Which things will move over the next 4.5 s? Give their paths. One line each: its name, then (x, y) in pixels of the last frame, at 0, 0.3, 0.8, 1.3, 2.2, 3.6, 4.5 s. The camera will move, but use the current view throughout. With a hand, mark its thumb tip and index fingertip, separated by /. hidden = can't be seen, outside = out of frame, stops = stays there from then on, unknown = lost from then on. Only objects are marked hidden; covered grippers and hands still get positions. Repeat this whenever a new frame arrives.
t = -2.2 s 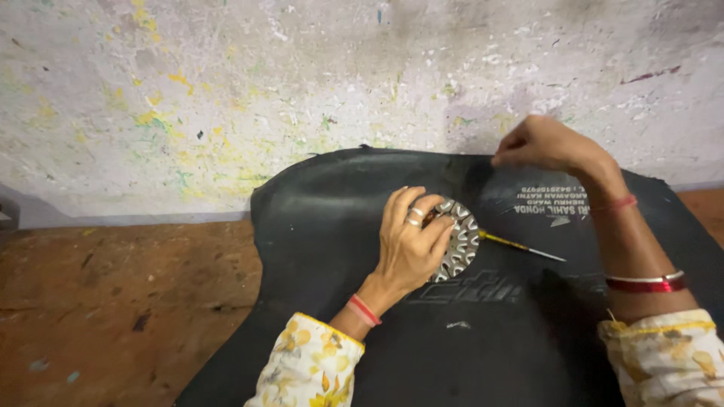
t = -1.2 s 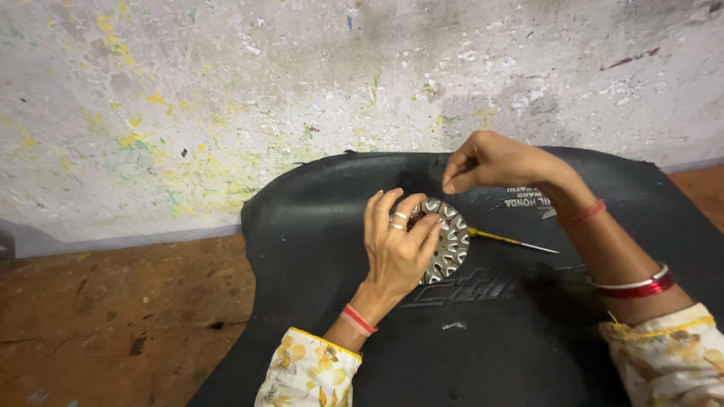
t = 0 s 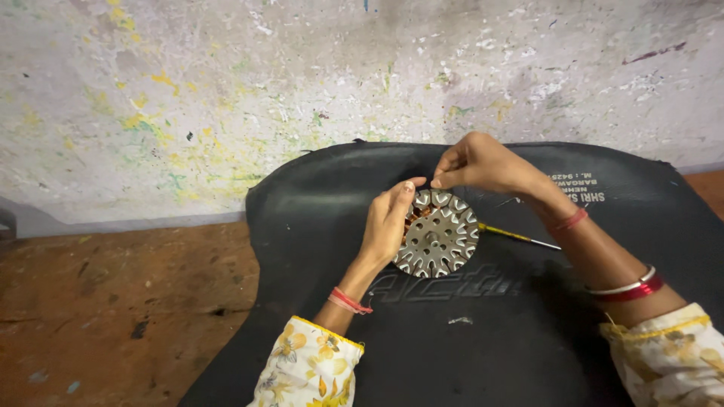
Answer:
thin copper wire: (433, 187) (431, 189) (444, 214) (454, 184) (437, 183) (429, 183) (443, 189)
left hand: (407, 186)/(421, 183) (405, 183)/(425, 189) (401, 190)/(402, 184) (436, 230)/(438, 215) (433, 223)/(436, 207) (394, 184)/(415, 190) (401, 184)/(422, 189)
right hand: (436, 187)/(437, 182) (434, 188)/(434, 183) (449, 217)/(445, 215) (459, 182)/(459, 175) (441, 188)/(439, 184) (433, 181)/(436, 179) (445, 190)/(447, 185)

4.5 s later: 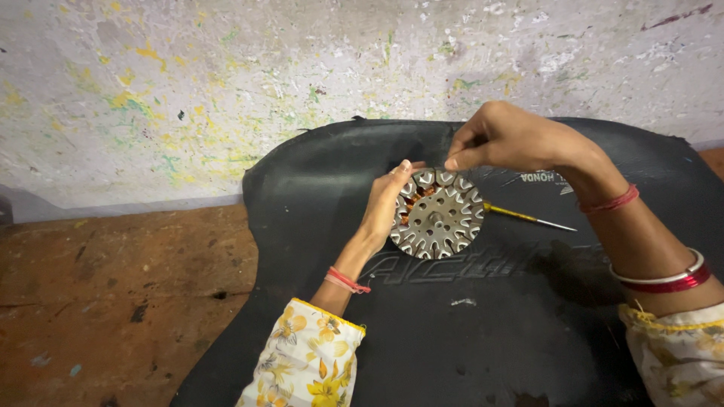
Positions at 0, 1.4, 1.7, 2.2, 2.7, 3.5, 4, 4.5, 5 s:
thin copper wire: (448, 170) (473, 204) (465, 164) (441, 166) (446, 165) (437, 168) (436, 170) (434, 170) (439, 193)
left hand: (404, 164)/(426, 171) (427, 207)/(440, 195) (433, 213)/(442, 196) (428, 192)/(426, 164) (411, 169)/(425, 182) (426, 182)/(422, 164) (413, 170)/(424, 167) (421, 175)/(424, 166) (399, 166)/(411, 163)
right hand: (451, 170)/(452, 166) (482, 207)/(464, 203) (470, 163)/(466, 156) (447, 171)/(441, 169) (444, 184)/(437, 182) (445, 166)/(442, 159) (448, 173)/(440, 167) (449, 169)/(438, 167) (447, 192)/(431, 188)

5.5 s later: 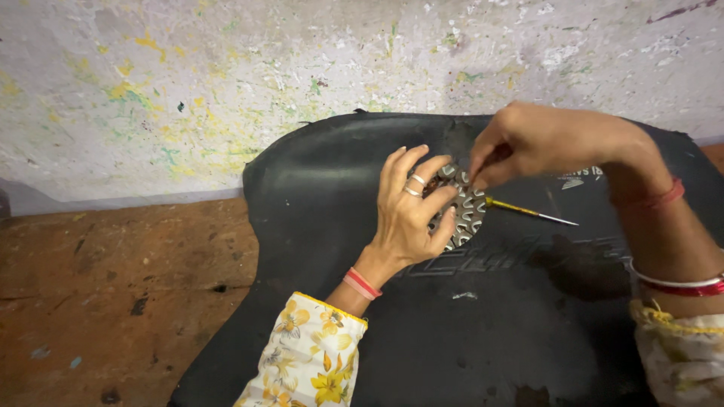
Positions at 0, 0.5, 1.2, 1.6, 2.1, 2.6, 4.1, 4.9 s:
thin copper wire: (474, 187) (463, 160) (449, 160) (454, 160) (562, 260) (583, 220) (478, 108) (492, 111)
left hand: (454, 211)/(454, 190) (450, 202)/(450, 184) (427, 170)/(423, 139) (410, 158)/(435, 168) (419, 167)/(431, 177) (417, 167)/(430, 179) (415, 156)/(403, 188) (409, 128)/(419, 133)
right hand: (480, 192)/(470, 180) (468, 160)/(463, 157) (457, 182)/(451, 188) (457, 182)/(447, 184) (583, 255)/(571, 264) (592, 222)/(577, 221) (486, 100)/(485, 103) (496, 108)/(497, 104)

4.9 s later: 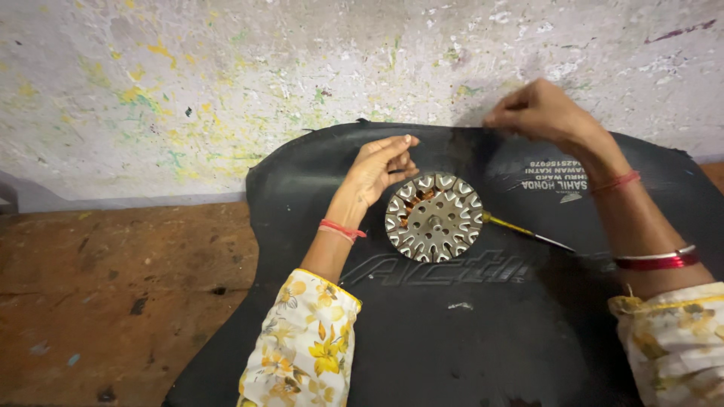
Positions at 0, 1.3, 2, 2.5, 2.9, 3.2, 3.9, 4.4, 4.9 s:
thin copper wire: (483, 124) (448, 202) (472, 236) (473, 150) (458, 154) (439, 168) (441, 166) (443, 191) (465, 205)
left hand: (407, 139)/(416, 144) (426, 167)/(434, 171) (439, 188)/(440, 187) (441, 195)/(437, 192) (444, 194)/(440, 189) (438, 190)/(444, 180) (403, 153)/(421, 173) (407, 164)/(416, 171) (437, 196)/(438, 185)
right hand: (487, 121)/(488, 119) (453, 206)/(439, 197) (479, 240)/(467, 240) (477, 150)/(475, 144) (462, 153)/(461, 147) (444, 166)/(441, 163) (446, 166)/(446, 157) (450, 192)/(436, 184) (475, 206)/(457, 204)

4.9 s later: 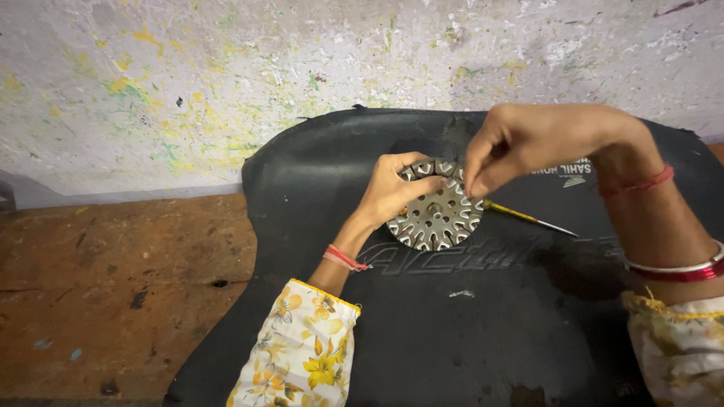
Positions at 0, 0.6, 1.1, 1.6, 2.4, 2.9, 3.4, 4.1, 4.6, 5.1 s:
thin copper wire: (471, 194) (470, 149) (439, 155) (440, 159) (469, 192) (466, 148) (442, 156) (445, 161) (440, 163) (437, 150)
left hand: (440, 184)/(442, 172) (444, 186)/(444, 172) (418, 154)/(429, 153) (422, 155)/(419, 169) (443, 188)/(444, 172) (443, 184)/(445, 167) (426, 155)/(441, 172) (410, 143)/(439, 157) (410, 144)/(443, 159) (411, 144)/(438, 165)
right hand: (481, 196)/(462, 193) (475, 148)/(473, 139) (447, 156)/(444, 151) (445, 160)/(449, 152) (473, 198)/(460, 191) (472, 146)/(470, 139) (446, 161)/(443, 158) (451, 162)/(445, 151) (446, 165)/(441, 154) (442, 146)/(440, 140)

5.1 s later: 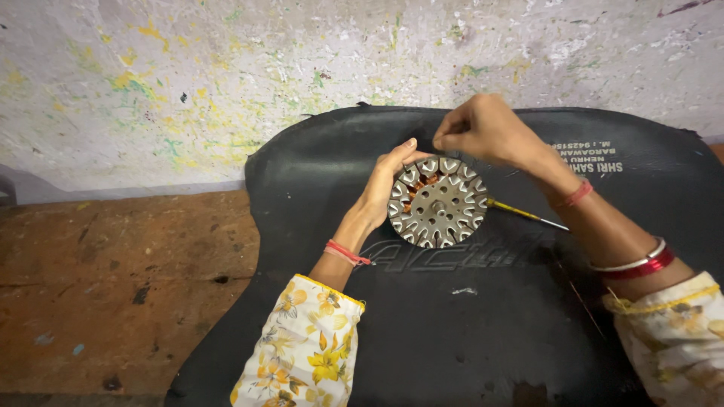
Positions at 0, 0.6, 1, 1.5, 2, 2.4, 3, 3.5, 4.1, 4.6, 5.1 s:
thin copper wire: (437, 147) (436, 153) (442, 156) (443, 168) (443, 187) (464, 187) (472, 170) (480, 208) (526, 204) (508, 161) (470, 146)
left hand: (410, 141)/(437, 162) (414, 142)/(438, 163) (423, 144)/(412, 172) (425, 152)/(435, 166) (431, 159)/(444, 164) (440, 184)/(443, 176) stops
right hand: (442, 143)/(439, 137) (445, 152)/(439, 149) (447, 154)/(447, 144) (447, 164)/(445, 155) (445, 188)/(439, 178) (466, 190)/(457, 180) (475, 174)/(468, 163) (482, 214)/(469, 203) (546, 208)/(533, 216) (519, 160)/(527, 155) (477, 141)/(476, 136)

